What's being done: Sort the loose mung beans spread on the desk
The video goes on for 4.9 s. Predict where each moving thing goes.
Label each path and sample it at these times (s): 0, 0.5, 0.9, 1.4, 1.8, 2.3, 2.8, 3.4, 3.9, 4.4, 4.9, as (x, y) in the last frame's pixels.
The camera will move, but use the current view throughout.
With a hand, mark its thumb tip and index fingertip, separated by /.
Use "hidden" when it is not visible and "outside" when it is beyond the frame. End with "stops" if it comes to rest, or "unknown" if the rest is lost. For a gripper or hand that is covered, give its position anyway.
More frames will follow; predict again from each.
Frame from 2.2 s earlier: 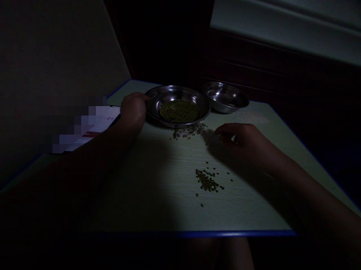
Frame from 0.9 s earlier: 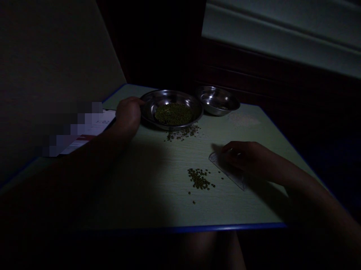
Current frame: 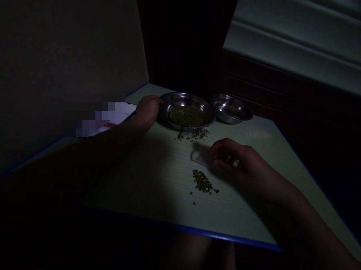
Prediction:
clear plastic set square: (205, 157) (206, 164) (207, 159) (204, 164) (203, 157) (206, 149) (208, 148) (211, 142) (194, 157) (205, 157) (224, 135)
right hand: (213, 162)/(202, 157) (210, 164)/(194, 170) (213, 161)/(195, 164) (212, 164)/(193, 170) (212, 162)/(192, 158) (217, 154)/(196, 151) (218, 151)/(202, 147) (216, 146)/(208, 136) (202, 160)/(189, 161) (218, 161)/(207, 164) (231, 140)/(221, 136)

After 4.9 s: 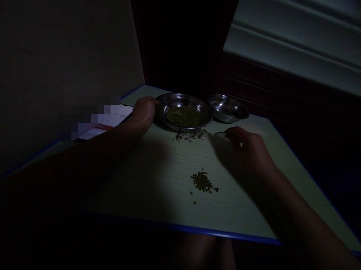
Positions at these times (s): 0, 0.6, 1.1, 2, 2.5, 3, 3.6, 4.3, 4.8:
clear plastic set square: (222, 135) (215, 136) (215, 136) (215, 136) (221, 135) (215, 137) (213, 137) stops
right hand: (229, 139)/(219, 136) (226, 144)/(212, 136) (224, 145)/(210, 139) (228, 144)/(213, 136) (232, 142)/(216, 133) (228, 144)/(211, 134) (224, 145)/(208, 134) (224, 145)/(207, 133) (224, 145)/(206, 132)

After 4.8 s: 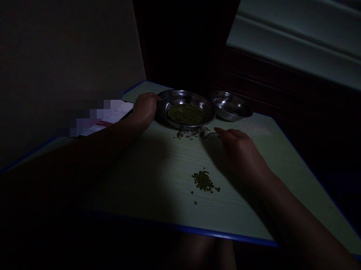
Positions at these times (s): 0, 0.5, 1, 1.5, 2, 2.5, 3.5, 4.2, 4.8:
clear plastic set square: (214, 135) (212, 135) (212, 135) (211, 136) (210, 139) (212, 143) (210, 150) (221, 135) (221, 137)
right hand: (226, 144)/(208, 130) (225, 142)/(207, 130) (223, 143)/(206, 131) (222, 147)/(205, 134) (222, 150)/(205, 141) (220, 150)/(205, 142) (217, 149)/(204, 148) (226, 138)/(219, 131) (225, 139)/(218, 132)

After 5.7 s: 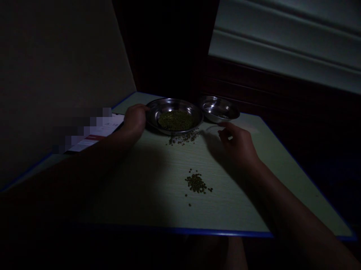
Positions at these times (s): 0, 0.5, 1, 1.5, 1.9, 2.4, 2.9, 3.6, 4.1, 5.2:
clear plastic set square: (214, 129) (207, 136) (205, 139) (208, 139) (205, 139) (204, 139) (204, 139) (204, 139) (202, 140) (206, 142)
right hand: (220, 133)/(213, 126) (214, 140)/(201, 136) (215, 142)/(202, 142) (217, 142)/(205, 140) (216, 144)/(202, 141) (215, 143)/(203, 140) (215, 142)/(204, 140) (215, 142)/(203, 140) (214, 143)/(201, 141) (217, 145)/(205, 147)

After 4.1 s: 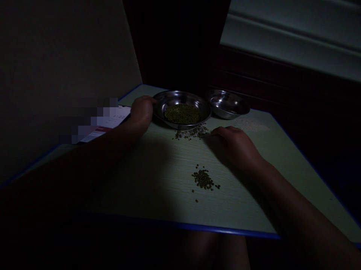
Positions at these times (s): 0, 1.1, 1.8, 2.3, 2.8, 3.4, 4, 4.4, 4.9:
clear plastic set square: (209, 135) (212, 138) (210, 142) (210, 141) (235, 132) (214, 129) (211, 130) stops
right hand: (221, 139)/(207, 136) (223, 141)/(211, 142) (221, 143)/(209, 146) (223, 142)/(209, 138) (240, 130)/(234, 126) (226, 132)/(214, 128) (222, 135)/(209, 131) stops

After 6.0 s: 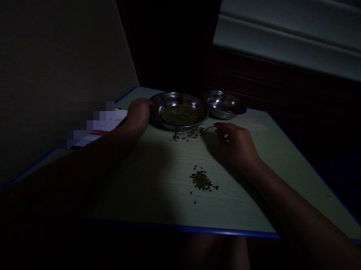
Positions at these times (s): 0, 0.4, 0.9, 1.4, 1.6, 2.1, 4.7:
clear plastic set square: (212, 129) (213, 131) (211, 128) (208, 131) (209, 132) (209, 133) (208, 142)
right hand: (218, 133)/(208, 127) (219, 133)/(211, 127) (221, 132)/(209, 126) (219, 133)/(203, 132) (219, 135)/(204, 134) (219, 137)/(206, 132) (221, 148)/(205, 149)

